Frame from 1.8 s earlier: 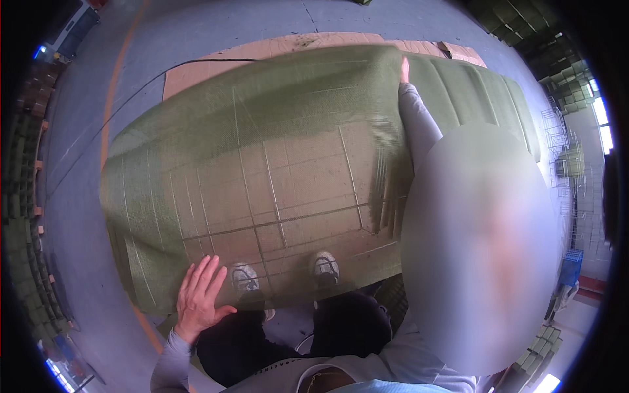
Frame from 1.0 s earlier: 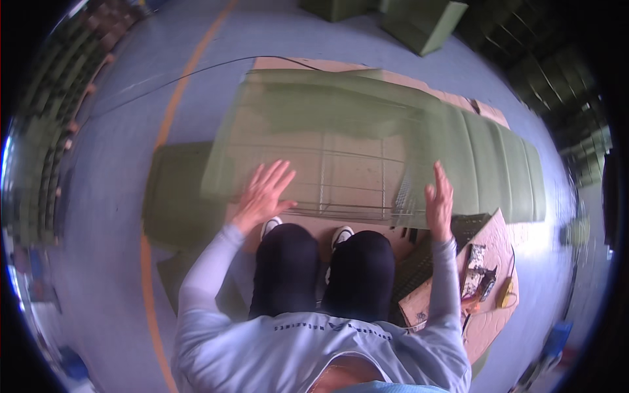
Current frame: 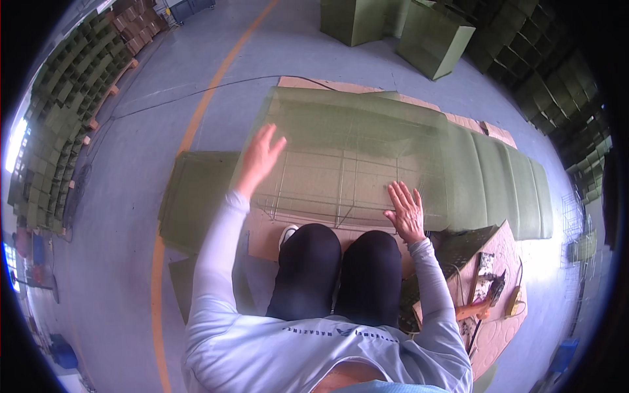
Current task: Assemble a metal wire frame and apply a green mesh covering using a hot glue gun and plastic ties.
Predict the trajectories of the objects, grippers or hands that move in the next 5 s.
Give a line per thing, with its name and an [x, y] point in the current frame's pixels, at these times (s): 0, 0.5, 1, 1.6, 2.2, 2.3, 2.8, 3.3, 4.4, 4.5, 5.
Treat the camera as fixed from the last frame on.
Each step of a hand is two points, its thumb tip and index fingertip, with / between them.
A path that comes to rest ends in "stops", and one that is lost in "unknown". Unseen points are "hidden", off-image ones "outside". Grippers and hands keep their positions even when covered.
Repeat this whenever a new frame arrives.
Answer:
green mesh sheet: [344, 155] [342, 156] [351, 156] [359, 162] [350, 163] [350, 157] [336, 153] [342, 156] [336, 161] stops
left hand: [284, 140]/[271, 125] [262, 92]/[257, 96] [264, 93]/[264, 98] [303, 191]/[299, 159] [300, 207]/[291, 176] [315, 205]/[306, 175] [318, 201]/[307, 169] [317, 193]/[309, 167] [312, 207]/[305, 174] unknown
right hand: [381, 215]/[391, 186] [379, 225]/[387, 195] [381, 220]/[392, 193] [376, 213]/[383, 186] [401, 205]/[413, 183] [414, 211]/[425, 191] unknown

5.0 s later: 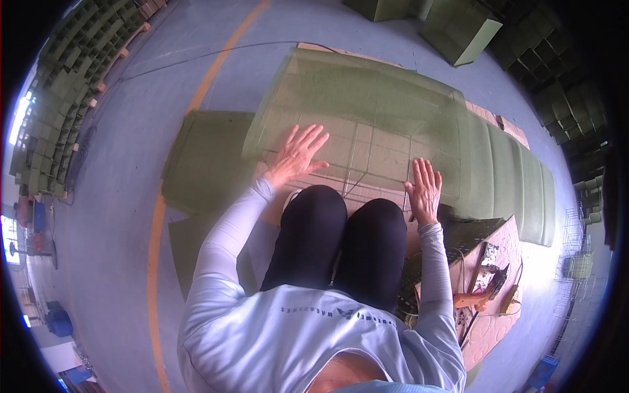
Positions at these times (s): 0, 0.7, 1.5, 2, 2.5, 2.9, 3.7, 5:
green mesh sheet: [362, 123] [363, 122] [368, 120] [376, 120] [368, 126] [354, 120] [379, 130] [375, 127]
left hand: [328, 168]/[326, 133] [286, 42]/[281, 54] [287, 53]/[277, 48] [289, 105]/[280, 86] [321, 168]/[323, 137] unknown
right hand: [404, 183]/[417, 161] [401, 191]/[416, 170] [398, 192]/[413, 170] [400, 185]/[413, 165] [402, 183]/[413, 163] [403, 182]/[415, 161] [409, 185]/[426, 165] [417, 181]/[429, 160]

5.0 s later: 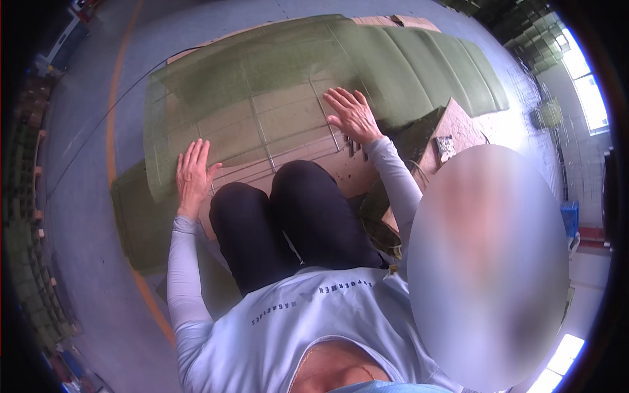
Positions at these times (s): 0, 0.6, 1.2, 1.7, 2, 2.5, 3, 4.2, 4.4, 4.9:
green mesh sheet: [254, 96] [247, 93] [250, 93] [253, 93] [249, 96] [245, 99] [235, 98] [262, 96] [266, 96] [258, 98]
orange hot glue gun: hidden hidden hidden hidden hidden hidden [455, 194] [459, 191] [465, 193] [478, 211]
right hand: [324, 120]/[327, 94] [332, 123]/[337, 95] [365, 110]/[384, 94] [378, 103]/[376, 102] [375, 108]/[384, 101] [321, 135]/[320, 108] [311, 132]/[310, 107] [448, 190]/[452, 201] [460, 191]/[456, 189] [470, 209]/[465, 190]

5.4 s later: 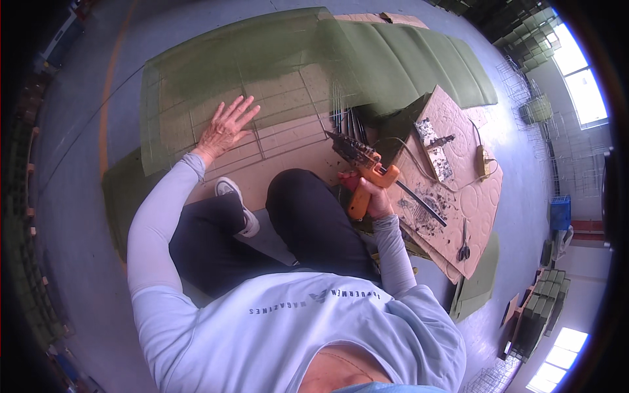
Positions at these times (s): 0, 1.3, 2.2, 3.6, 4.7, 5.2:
green mesh sheet: [251, 75] [237, 82] hidden hidden hidden hidden
orange hot glue gun: [369, 169] [300, 148] stops
left hand: [248, 132]/[259, 108] [241, 115]/[251, 105] unknown
right hand: [363, 181]/[353, 170] [305, 166]/[301, 156] [304, 161]/[305, 158] [307, 172]/[300, 163] [306, 177]/[294, 163] [306, 178]/[295, 165]

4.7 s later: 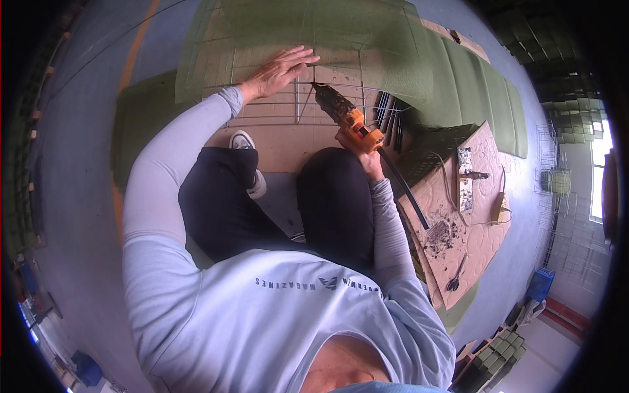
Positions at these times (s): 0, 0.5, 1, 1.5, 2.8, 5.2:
orange hot glue gun: [352, 121] [352, 122] [357, 125] [363, 125] [368, 127] [406, 137]
right hand: [342, 156]/[336, 137] [341, 157]/[336, 139] [343, 157]/[342, 139] [347, 157]/[347, 142] [352, 154]/[348, 140] [385, 146]/[389, 146]

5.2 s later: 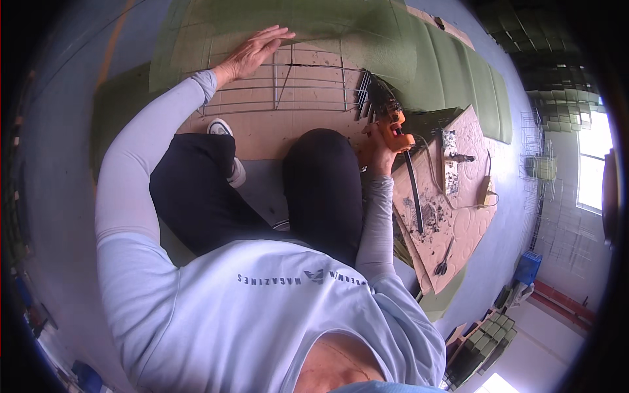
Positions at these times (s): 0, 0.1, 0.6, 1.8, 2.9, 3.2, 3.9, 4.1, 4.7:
green mesh sheet: [290, 22] hidden hidden [359, 43] [380, 46] [372, 42] [378, 46] [373, 42] [379, 46]
orange hot glue gun: [390, 120] [391, 122] [395, 123] [429, 119] [434, 121] [427, 114] [426, 119] stops
right hand: [369, 130]/[373, 130] [371, 130]/[374, 129] [377, 128]/[381, 128] [417, 123]/[417, 120] [423, 123]/[420, 125] [417, 120]/[418, 116] [416, 122]/[415, 119] [414, 120]/[412, 120] [412, 121]/[410, 119]

